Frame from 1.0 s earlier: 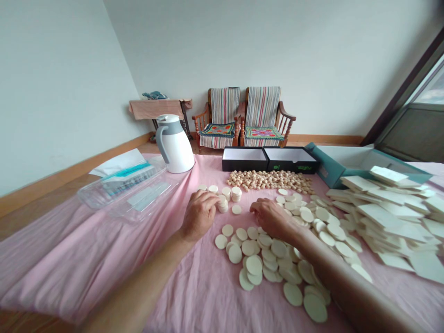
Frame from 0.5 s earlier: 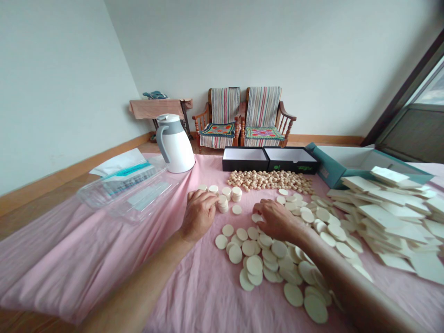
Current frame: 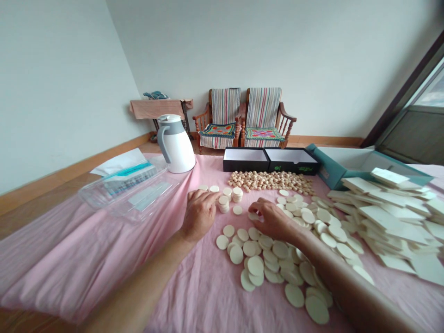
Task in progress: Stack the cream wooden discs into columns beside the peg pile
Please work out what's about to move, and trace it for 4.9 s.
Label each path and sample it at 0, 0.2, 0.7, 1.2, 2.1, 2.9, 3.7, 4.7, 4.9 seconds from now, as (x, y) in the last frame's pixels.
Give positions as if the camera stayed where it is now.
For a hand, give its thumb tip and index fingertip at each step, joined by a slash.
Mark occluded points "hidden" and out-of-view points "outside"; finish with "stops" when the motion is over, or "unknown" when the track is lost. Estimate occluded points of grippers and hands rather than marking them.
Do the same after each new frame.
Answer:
cream wooden disc: (253, 216) (245, 207) (237, 209) (237, 209) hidden hidden hidden hidden hidden
cream wooden disc: (243, 234) (243, 234) (243, 234) (242, 232) (237, 208) (237, 208) hidden hidden hidden
cream wooden disc: (229, 230) (229, 230) (229, 230) (229, 230) (229, 230) (238, 227) hidden hidden hidden
cream wooden disc: (222, 242) (222, 242) (222, 242) (222, 242) (222, 242) (222, 242) (222, 242) (236, 208) (236, 207)
right hand: (256, 219)/(251, 216) (248, 211)/(245, 208) (241, 210)/(239, 206) (248, 239)/(238, 233) (234, 240)/(223, 236) (241, 229)/(238, 224) (234, 241)/(218, 240) (244, 212)/(240, 207) (246, 240)/(242, 232)

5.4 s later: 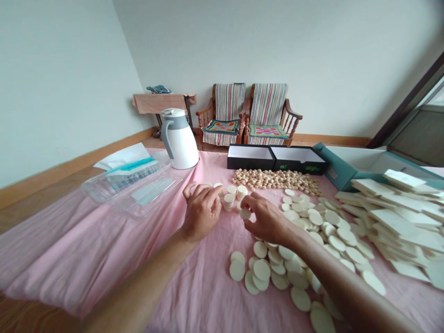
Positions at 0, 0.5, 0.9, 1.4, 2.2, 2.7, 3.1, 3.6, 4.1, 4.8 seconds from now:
cream wooden disc: (245, 214) (241, 205) (241, 204) (241, 204) hidden hidden hidden hidden hidden hidden
cream wooden disc: hidden (260, 234) (260, 233) (249, 209) (242, 202) stops
left hand: (218, 198)/(226, 190) (218, 198)/(225, 190) (218, 198)/(225, 191) (222, 202)/(232, 195) (235, 227)/(239, 233) (235, 221)/(242, 224) (238, 219)/(245, 220) (229, 222)/(237, 224) (234, 219)/(243, 220) (233, 221)/(238, 225)
right hand: (251, 221)/(243, 212) (251, 207)/(243, 199) (267, 236)/(255, 230) (255, 215)/(249, 208) (265, 211)/(253, 211) (260, 213)/(250, 211) (257, 213)/(250, 212) (257, 211)/(249, 204) (256, 212)/(246, 205) (257, 216)/(248, 214)

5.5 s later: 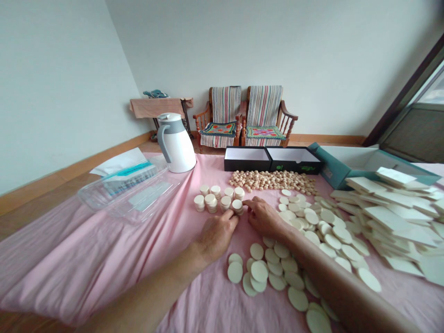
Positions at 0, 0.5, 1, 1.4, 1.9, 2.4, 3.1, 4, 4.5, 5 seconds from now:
cream wooden disc: hidden hidden hidden hidden (260, 215) (239, 202) stops
left hand: (235, 223)/(242, 218) (233, 223)/(238, 224) (232, 223)/(240, 224) (229, 223)/(237, 223) (229, 222)/(236, 222) (229, 220)/(241, 213) (229, 220)/(241, 215) (230, 217)/(238, 219) (232, 219)/(243, 219) (236, 212)/(250, 203)
right hand: (253, 214)/(242, 208) (253, 215)/(243, 208) (281, 227)/(271, 221) (264, 216)/(256, 214) (266, 218)/(258, 216) (244, 206)/(236, 199) (262, 200)/(250, 192) (257, 211)/(247, 209) (276, 208)/(265, 204) (283, 206)/(273, 203)

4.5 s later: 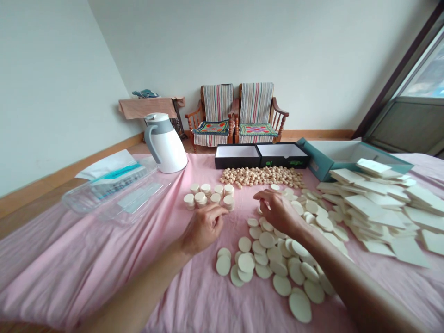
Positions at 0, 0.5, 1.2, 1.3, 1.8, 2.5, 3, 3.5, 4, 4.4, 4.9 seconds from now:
cream wooden disc: (224, 253) (224, 253) (224, 253) (224, 253) (225, 253) (225, 253) (224, 248) (242, 225) (198, 219) (190, 217) (186, 222)
left hand: (220, 216)/(231, 215) (225, 209)/(238, 199) (229, 208)/(237, 204) (230, 209)/(236, 204) (234, 254)/(234, 241) (227, 261)/(238, 252) (228, 259)/(231, 248) (244, 234)/(247, 222) (197, 224)/(202, 215) (189, 221)/(194, 216) (222, 267)/(235, 254)
right hand: (263, 202)/(254, 199) (270, 200)/(261, 198) (271, 200)/(262, 200) (271, 200)/(263, 199) (270, 200)/(262, 200) (269, 202)/(262, 201) (269, 203)/(261, 202) (263, 204)/(256, 200) (267, 202)/(260, 200) (269, 201)/(263, 198) (268, 207)/(260, 204)

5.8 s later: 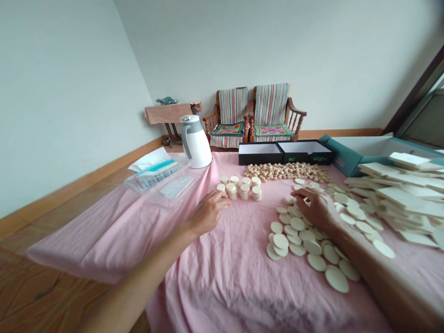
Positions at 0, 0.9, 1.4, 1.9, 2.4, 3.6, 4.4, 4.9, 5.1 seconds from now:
cream wooden disc: hidden hidden hidden hidden (264, 217) (264, 217) (264, 217) (251, 211) (233, 204)
bunch of cream wooden discs: (305, 236) (305, 236) (304, 236) (299, 240) (297, 218) (307, 211) (307, 206) (305, 202) (305, 202)
left hand: (220, 208)/(233, 208) (220, 204)/(225, 200) (225, 207)/(231, 199) (224, 206)/(228, 198) (224, 206)/(228, 200) (224, 206)/(228, 200) stops
right hand: (298, 198)/(291, 196) (295, 199)/(290, 198) (285, 206)/(283, 196) (274, 208)/(269, 200) (278, 230)/(269, 220) (319, 274)/(298, 247) (275, 212)/(267, 212) (256, 218)/(249, 213) (239, 209)/(229, 201)

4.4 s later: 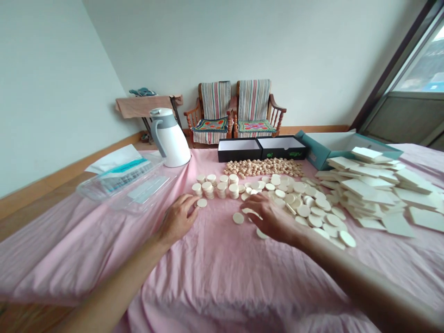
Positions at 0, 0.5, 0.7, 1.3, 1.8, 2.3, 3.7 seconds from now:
cream wooden disc: (238, 217) (224, 213) (206, 206) (199, 207) (197, 207) (200, 207) (195, 206)
left hand: (198, 207)/(203, 200) (200, 209)/(204, 199) (197, 211)/(203, 198) (194, 212)/(201, 194) (200, 212)/(201, 203) (198, 212)/(205, 199) (250, 213)/(257, 214)
right hand: (250, 211)/(243, 212) (231, 219)/(224, 215) (213, 211)/(203, 203) (209, 211)/(199, 202) (216, 211)/(214, 206) (262, 196)/(260, 199) (267, 195)/(264, 197)

